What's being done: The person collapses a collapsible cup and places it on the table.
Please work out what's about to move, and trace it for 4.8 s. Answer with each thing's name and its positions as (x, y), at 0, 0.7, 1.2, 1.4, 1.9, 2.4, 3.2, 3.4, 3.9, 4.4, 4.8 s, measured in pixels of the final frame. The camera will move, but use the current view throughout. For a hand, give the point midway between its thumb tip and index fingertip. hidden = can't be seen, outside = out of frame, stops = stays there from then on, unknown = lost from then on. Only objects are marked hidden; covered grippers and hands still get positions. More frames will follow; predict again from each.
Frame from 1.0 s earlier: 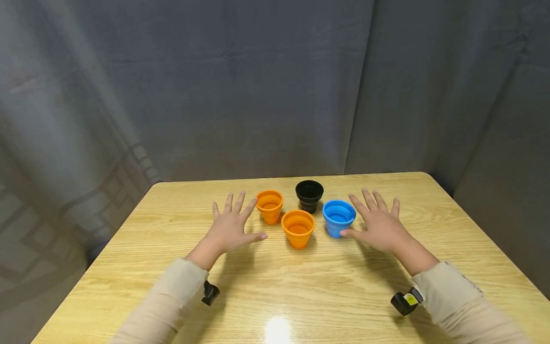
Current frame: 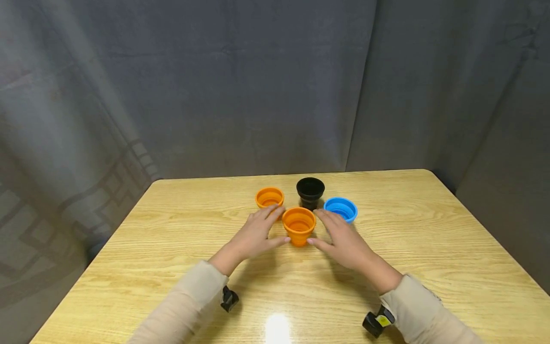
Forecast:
orange collapsible cup: (299, 226) (299, 226) (298, 226) (298, 226) (299, 233) (300, 246) (300, 258) (299, 256) (301, 261) (299, 248) (302, 244)
left hand: (290, 224) (292, 224) (293, 224) (291, 224) (291, 229) (292, 238) (291, 249) (291, 244) (294, 248) (290, 247) (293, 244)
right hand: (315, 226) (312, 228) (310, 227) (309, 227) (311, 230) (313, 236) (315, 246) (315, 249) (318, 253) (313, 247) (316, 241)

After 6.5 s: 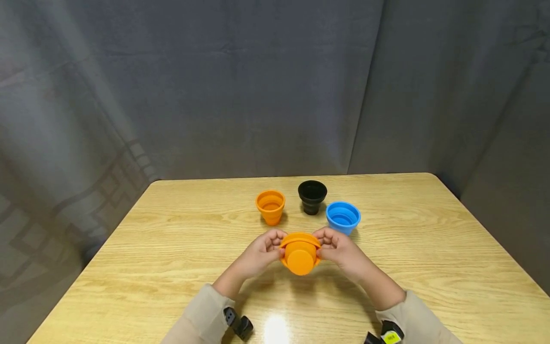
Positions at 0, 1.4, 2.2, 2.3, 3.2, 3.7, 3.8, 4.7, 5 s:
left hand: (290, 250) (299, 256) (299, 259) (298, 258) (293, 247) stops
right hand: (316, 250) (314, 257) (310, 260) (311, 259) (309, 253) stops

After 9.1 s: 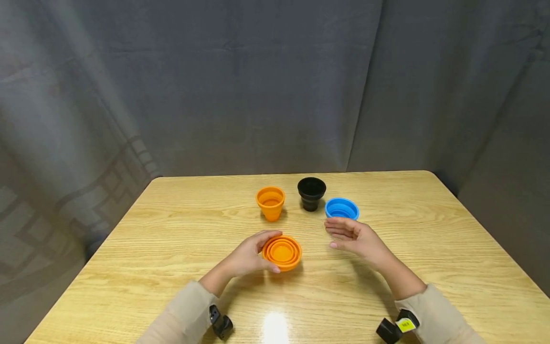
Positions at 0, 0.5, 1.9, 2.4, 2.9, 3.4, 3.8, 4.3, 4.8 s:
orange collapsible cup: (282, 253) (275, 256) (273, 261) stops
blue collapsible cup: (342, 212) (342, 212) (341, 216) (341, 219) (332, 226) (322, 236) (312, 245) (308, 252) (308, 257)
left hand: (284, 253) (278, 256) (274, 263) (274, 256) (277, 252) (289, 247) (296, 242) (300, 242) (299, 253)
right hand: (332, 233) (358, 215) (349, 211) (349, 212) (341, 217) (331, 226) (322, 233) (316, 238) (316, 239)

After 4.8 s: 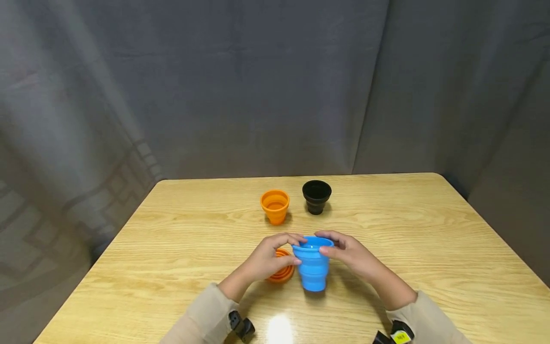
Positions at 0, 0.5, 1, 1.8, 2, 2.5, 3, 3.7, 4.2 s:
blue collapsible cup: (313, 263) (309, 262) (311, 263) (310, 267) (309, 266) (306, 251) (302, 247) stops
left hand: (304, 258) (301, 252) (301, 250) (301, 254) (300, 254) (298, 247) (297, 239) (293, 248) (291, 245)
right hand: (321, 243) (321, 247) (325, 249) (326, 256) (325, 256) (321, 248) (315, 247) (315, 251) (318, 247)

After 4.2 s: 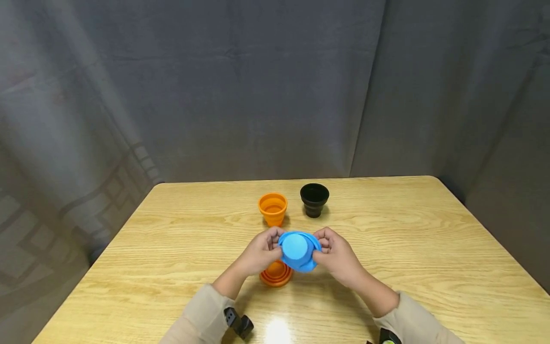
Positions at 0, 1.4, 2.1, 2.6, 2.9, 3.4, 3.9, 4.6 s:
blue collapsible cup: (299, 251) (303, 263) (304, 265) (301, 255) (300, 257) (303, 255) stops
left hand: (289, 249) (299, 258) (300, 261) (294, 252) (295, 251) (300, 246) (298, 249) (297, 251)
right hand: (316, 250) (316, 261) (315, 264) (314, 256) (313, 259) (313, 258) (312, 252) (317, 250)

